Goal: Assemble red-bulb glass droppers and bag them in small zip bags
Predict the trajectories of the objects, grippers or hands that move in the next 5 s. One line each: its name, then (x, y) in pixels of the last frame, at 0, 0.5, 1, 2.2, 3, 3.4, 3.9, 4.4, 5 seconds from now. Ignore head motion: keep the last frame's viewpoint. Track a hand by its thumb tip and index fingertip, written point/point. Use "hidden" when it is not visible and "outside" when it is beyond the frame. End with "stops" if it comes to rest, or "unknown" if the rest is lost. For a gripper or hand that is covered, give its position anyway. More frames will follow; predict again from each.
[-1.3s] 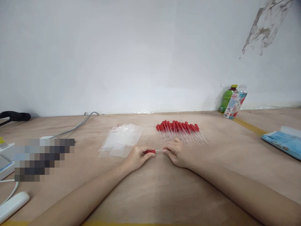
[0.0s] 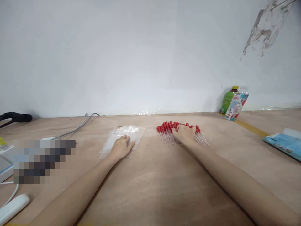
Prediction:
small clear zip bag: (129, 137) (135, 135) (167, 166) (164, 165) (166, 160) (166, 160) (166, 160) (166, 161) (168, 162)
red-bulb glass dropper: hidden hidden hidden hidden (161, 133) (161, 133) (147, 132) (141, 148) (159, 158)
left hand: (134, 141)/(132, 140) (135, 137)/(136, 137) (160, 163)/(163, 151) (154, 177)/(165, 166) (155, 132)/(154, 130) (163, 127)/(159, 127) (145, 122)/(143, 124) (136, 141)/(134, 141) (153, 159)/(151, 156)
right hand: (175, 128)/(177, 133) (175, 131)/(177, 134) (175, 162)/(167, 150) (172, 174)/(162, 155) (172, 164)/(165, 151) unknown

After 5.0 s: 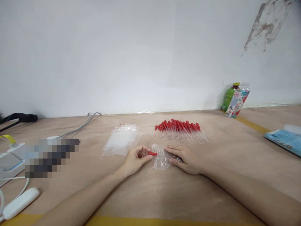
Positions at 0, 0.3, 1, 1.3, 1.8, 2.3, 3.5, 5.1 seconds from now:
red-bulb glass dropper: (155, 132) (155, 132) (155, 132) (155, 132) (155, 132) (155, 131) (135, 146) (161, 154)
left hand: (153, 156)/(151, 153) (151, 154)/(149, 151) (153, 156)/(156, 154) (156, 158)/(156, 160) (150, 151)/(147, 152) (155, 132)/(152, 130) (137, 144)/(129, 137) (152, 155)/(149, 145)
right hand: (171, 161)/(164, 148) (171, 161)/(164, 148) (176, 169)/(167, 148) (173, 168)/(164, 149) (175, 169)/(168, 147) stops

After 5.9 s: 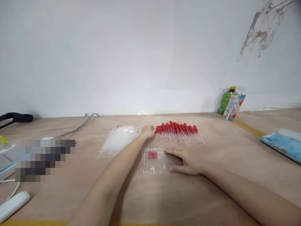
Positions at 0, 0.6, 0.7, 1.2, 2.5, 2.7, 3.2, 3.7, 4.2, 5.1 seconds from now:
red-bulb glass dropper: (158, 134) (126, 136) (123, 140) (135, 155) (159, 159) stops
red-bulb glass dropper: hidden hidden hidden hidden hidden (158, 134) (154, 133) (129, 151) (130, 150) (159, 163)
left hand: (156, 126)/(155, 124) (131, 130)/(128, 129) (122, 136)/(119, 134) (132, 154)/(129, 152) (146, 146)/(145, 146) (155, 135)/(153, 134) (154, 128)/(151, 129) (125, 143)/(123, 141) (125, 145)/(123, 142) (150, 166)/(145, 162)

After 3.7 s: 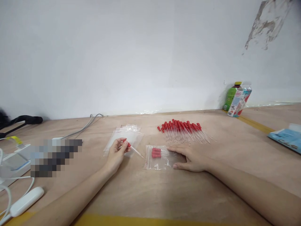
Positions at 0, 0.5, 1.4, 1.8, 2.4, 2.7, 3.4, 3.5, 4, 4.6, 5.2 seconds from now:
red-bulb glass dropper: (133, 149) (134, 149) (162, 161) stops
red-bulb glass dropper: (162, 133) (162, 133) (162, 133) (162, 133) (162, 134) (156, 132) (134, 150) (134, 150) (146, 162) (151, 165) (156, 164)
left hand: (129, 141)/(127, 139) (129, 143)/(126, 140) (154, 163)/(149, 159) (151, 163)/(149, 158) (162, 127)/(159, 128) (155, 124)/(153, 126) (129, 143)/(128, 141) (129, 143)/(128, 142) (139, 161)/(137, 159) (144, 168)/(142, 164) (151, 161)/(148, 163)

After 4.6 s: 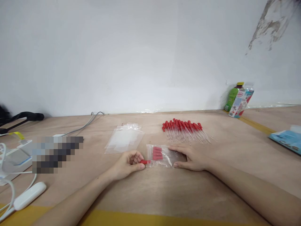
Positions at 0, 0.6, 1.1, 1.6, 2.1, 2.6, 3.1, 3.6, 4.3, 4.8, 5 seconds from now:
small clear zip bag: (165, 156) (165, 156) (163, 156) (162, 157) (158, 156) (154, 148) (148, 135) (148, 134) (150, 133) (148, 132) (151, 129)
red-bulb glass dropper: (151, 163) (156, 162) (156, 162) (158, 161) (158, 161) hidden hidden hidden hidden hidden hidden
small clear zip bag: hidden hidden hidden (125, 139) (126, 139) (124, 137) (122, 137) (148, 167) stops
red-bulb glass dropper: hidden hidden hidden hidden hidden hidden hidden hidden (167, 128) (167, 124) (175, 122)
left hand: (145, 166)/(142, 162) (152, 159)/(148, 161) (148, 156)/(143, 159) (144, 157)/(141, 156) (128, 142)/(126, 141) (124, 143)/(117, 137) (116, 138)/(116, 136) (143, 155)/(142, 155) (147, 135)/(152, 130) (154, 134)/(155, 132) (149, 136)/(158, 133)
right hand: (177, 167)/(169, 148) (177, 167)/(169, 148) (177, 168)/(169, 148) (178, 172)/(168, 151) (175, 169)/(164, 160) (156, 162)/(154, 153) (142, 144)/(145, 138) (176, 140)/(174, 138) (167, 128)/(170, 130) (169, 125)/(170, 128) (175, 127)/(175, 129)

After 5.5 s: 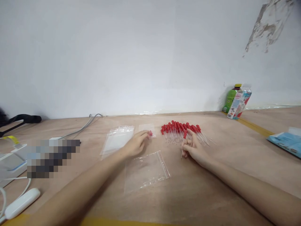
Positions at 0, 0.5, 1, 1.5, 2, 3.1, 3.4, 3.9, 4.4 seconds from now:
small clear zip bag: (146, 171) (150, 169) (154, 168) (156, 167) (155, 163) (165, 164) stops
red-bulb glass dropper: (183, 142) (180, 147) (167, 159) (168, 160) (168, 160) (166, 165) (166, 165) stops
right hand: (182, 146)/(187, 130) (180, 143)/(189, 140) (174, 155)/(178, 152) (172, 161)/(174, 158) (175, 158)/(172, 155) (177, 154)/(180, 165) (174, 159)/(180, 160) (177, 161)/(186, 166) (178, 125)/(178, 125)

